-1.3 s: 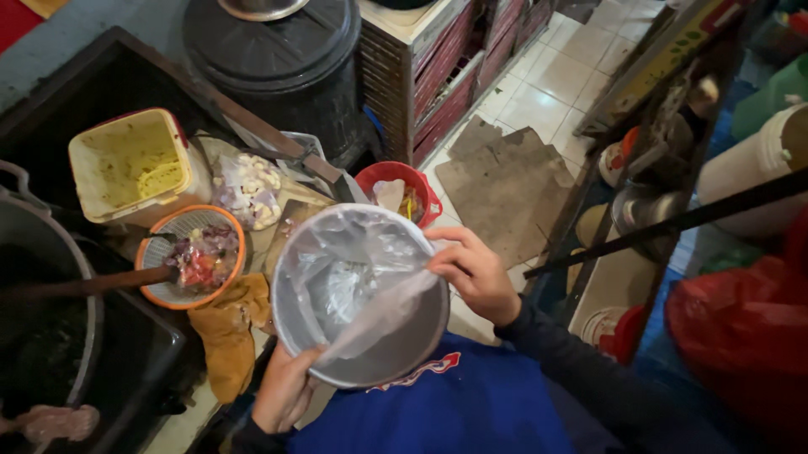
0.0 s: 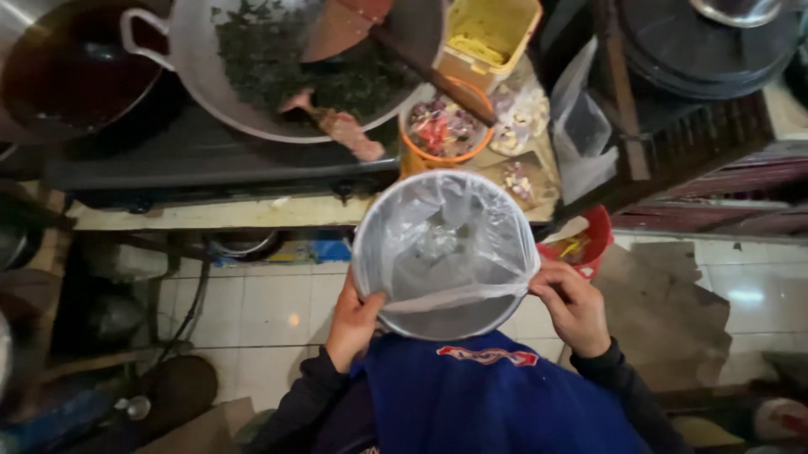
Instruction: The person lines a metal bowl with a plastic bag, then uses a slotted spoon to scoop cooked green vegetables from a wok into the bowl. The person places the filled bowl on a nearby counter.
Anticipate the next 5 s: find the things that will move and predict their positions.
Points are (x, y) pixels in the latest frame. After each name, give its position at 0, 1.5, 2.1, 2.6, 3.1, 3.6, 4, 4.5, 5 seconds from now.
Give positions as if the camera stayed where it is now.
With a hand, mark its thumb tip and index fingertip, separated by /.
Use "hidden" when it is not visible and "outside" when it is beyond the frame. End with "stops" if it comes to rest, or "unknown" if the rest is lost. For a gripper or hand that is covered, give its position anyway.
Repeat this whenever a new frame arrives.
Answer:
round metal bowl: (442, 256) (516, 246) (499, 253) (377, 272) (293, 254) (287, 238) (306, 241) (313, 245) (338, 226)
clear plastic bag: (444, 242) (531, 237) (502, 240) (381, 262) (299, 244) (293, 228) (307, 232) (318, 238) (342, 221)
metal spatula with wrapped handle: (326, 120) (326, 120) (326, 120) (326, 120) (313, 92) outside (519, 4) (511, 59) (511, 59)
left hand: (382, 294)/(372, 253) (441, 265)/(437, 209) (437, 268)/(440, 233) (326, 306)/(314, 277) (242, 292)/(231, 265) (235, 274)/(225, 249) (262, 276)/(247, 253) (268, 272)/(258, 248) (286, 248)/(283, 219)
right hand: (538, 285)/(536, 282) (486, 237)/(490, 236) (581, 251)/(589, 249) (493, 136)/(496, 124) (365, 121)/(353, 93) (515, 60)/(506, 31) (536, 50)/(526, 44) (445, 102)/(455, 78) (438, 104)/(452, 67)

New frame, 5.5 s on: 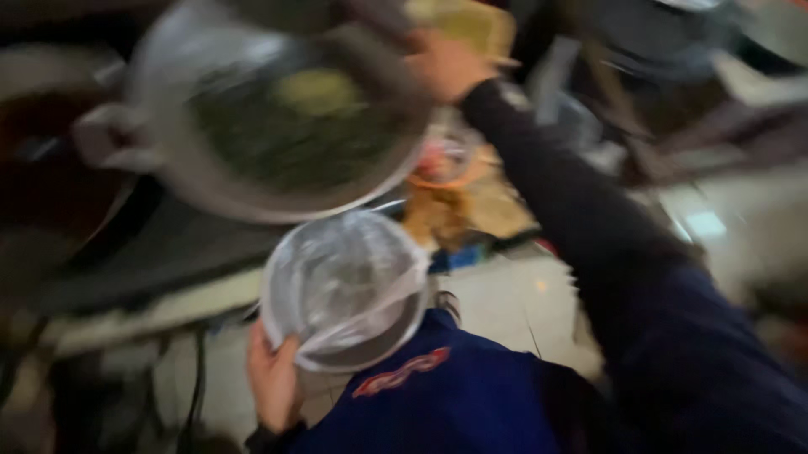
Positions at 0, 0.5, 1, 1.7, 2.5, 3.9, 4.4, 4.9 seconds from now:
round metal bowl: (343, 291) (333, 297) (344, 297) (319, 295) (290, 319) (273, 306) (283, 311) (304, 301)
clear plastic bag: (347, 282) (330, 287) (342, 285) (319, 284) (286, 310) (270, 292) (282, 298) (301, 292)
large slotted spoon with wooden handle: (347, 10) (276, 59) outside outside (373, 111) (328, 164) (304, 180) (339, 181)
left hand: (292, 339)/(274, 309) (291, 347)/(273, 323) (302, 349)/(277, 327) (279, 346)/(255, 326) (242, 374)/(217, 346) (217, 363)/(185, 331) (220, 351)/(201, 316) (253, 333)/(237, 305)
right hand: (408, 61)/(412, 41) (394, 46)/(372, 17) (402, 30)/(401, 12) (484, 11)/outside (435, 129)/(429, 109) (373, 193)/(363, 175) (377, 229)/(369, 206) (414, 251)/(401, 221)

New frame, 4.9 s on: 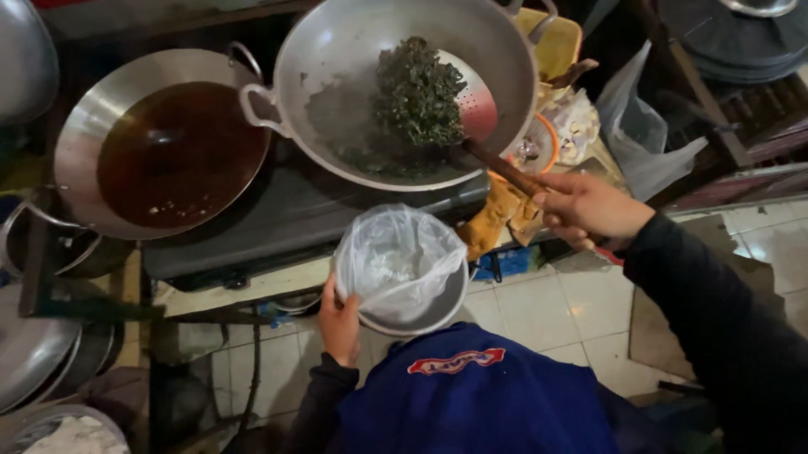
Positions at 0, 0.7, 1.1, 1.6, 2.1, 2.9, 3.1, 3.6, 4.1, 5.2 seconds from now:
round metal bowl: (400, 271) (427, 268) (438, 269) (446, 263) (449, 267) (423, 260) (434, 259) (423, 264) (391, 266) (348, 285)
clear plastic bag: (398, 262) (428, 259) (437, 262) (447, 258) (445, 261) (423, 251) (433, 254) (421, 256) (389, 256) (346, 294)
large slotted spoon with wooden handle: (467, 143) (479, 148) (493, 140) (498, 142) (499, 145) (494, 148) (489, 152) (481, 150) (471, 158) (401, 237)
left hand: (354, 296)/(339, 270) (385, 297)/(374, 280) (404, 303)/(411, 295) (418, 294)/(414, 281) (414, 298)/(424, 300) (390, 299)/(402, 291) (395, 301)/(409, 300) (390, 307)/(397, 297) (358, 314)/(366, 299) (320, 338)/(329, 321)
right hand: (540, 200)/(520, 180) (540, 210)/(523, 195) (545, 217)/(529, 186) (543, 227)/(533, 193) (538, 231)/(527, 199) (534, 228)/(525, 194) (537, 229)/(528, 193) (553, 222)/(536, 194) (566, 234)/(554, 202) (532, 289)/(490, 254)

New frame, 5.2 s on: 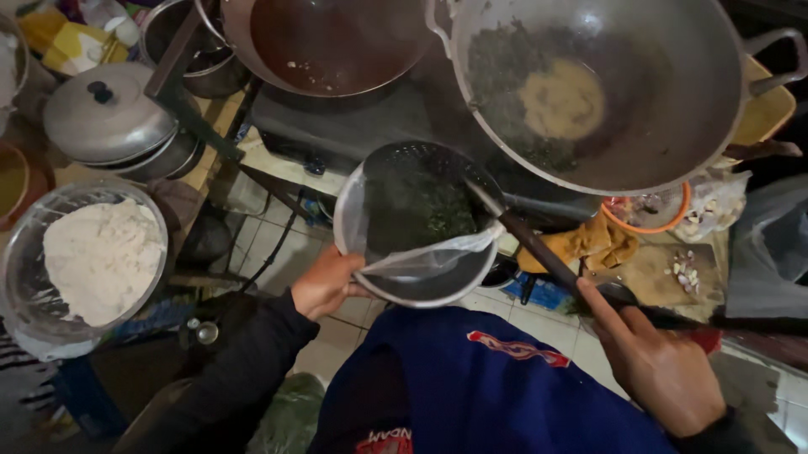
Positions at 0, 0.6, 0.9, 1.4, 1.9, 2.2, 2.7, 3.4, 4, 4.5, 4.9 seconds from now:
round metal bowl: (417, 227) (442, 216) (439, 213) (438, 211) (441, 203) (444, 202) (444, 203) (446, 205) (448, 206) (447, 202) (444, 201)
clear plastic bag: (410, 233) (444, 210) (443, 207) (442, 204) (446, 198) (448, 197) (449, 199) (450, 200) (452, 200) (450, 197) (448, 195)
large slotted spoon with wooden handle: (499, 212) (645, 126) (696, 81) (616, 93) (621, 117) (721, 134) (647, 137) (690, 81) (575, 121) (576, 132) (577, 141)
left hand: (369, 258)/(382, 248) (389, 250)/(403, 238) (388, 244)/(401, 235) (387, 238)/(397, 224) (390, 227)/(402, 218) (391, 225)/(403, 214) (390, 228)/(404, 215) (394, 230)/(408, 216) (395, 230)/(405, 217) (396, 230)/(407, 218) (390, 224)/(402, 210)
right hand: (599, 332)/(580, 278) (706, 282)/(725, 228) (710, 170)/(727, 135) (740, 184)/(722, 131) (765, 272)/(744, 207) outside (754, 217)/(757, 189) (734, 151)/(740, 124) (656, 195)/(652, 158) (650, 226)/(652, 183) (667, 213)/(660, 184)

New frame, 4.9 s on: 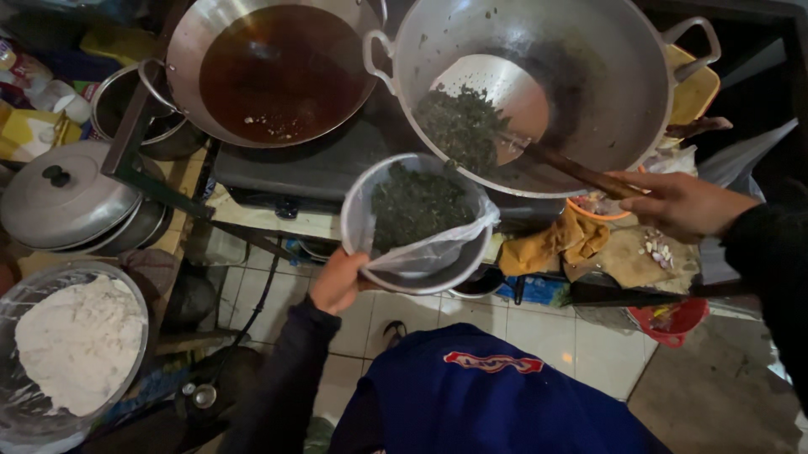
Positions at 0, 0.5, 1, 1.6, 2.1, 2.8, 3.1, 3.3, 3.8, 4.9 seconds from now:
clear plastic bag: (419, 218) (416, 216) (405, 229) (407, 218) (412, 218) stops
large slotted spoon with wooden handle: (529, 149) (533, 152) (484, 182) (555, 120) (614, 56) (580, 93) (621, 86) (594, 141) (611, 79) (524, 138)
left hand: (368, 257)/(378, 240) (360, 253)/(368, 232) (349, 258)/(359, 241) (356, 260)/(362, 238) (360, 261)/(366, 235) (359, 260)/(362, 239) stops
right hand: (623, 203)/(613, 176) (646, 220)/(632, 192) (612, 281)/(588, 228) (647, 239)/(656, 186) (639, 123)/(651, 94) (701, 159)/(683, 115) (725, 147)/(708, 121) (707, 174)/(696, 150) (670, 137)/(672, 113) (635, 184)/(620, 160)

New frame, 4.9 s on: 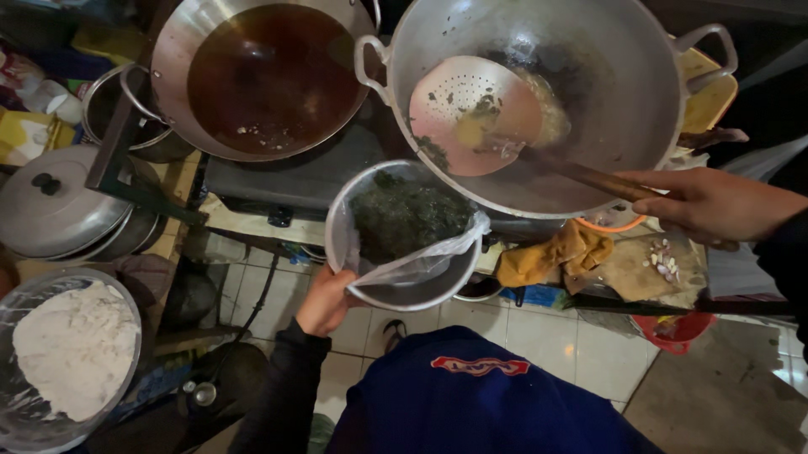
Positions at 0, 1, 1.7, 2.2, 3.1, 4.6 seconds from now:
large slotted spoon with wooden handle: (523, 153) (483, 205) (595, 109) (526, 161) (616, 87) (524, 131)
right hand: (639, 207)/(625, 179) (630, 322)/(603, 271) (641, 172)/(654, 157) (609, 179)/(592, 190) (685, 126)/(698, 113) (637, 196)/(633, 167)

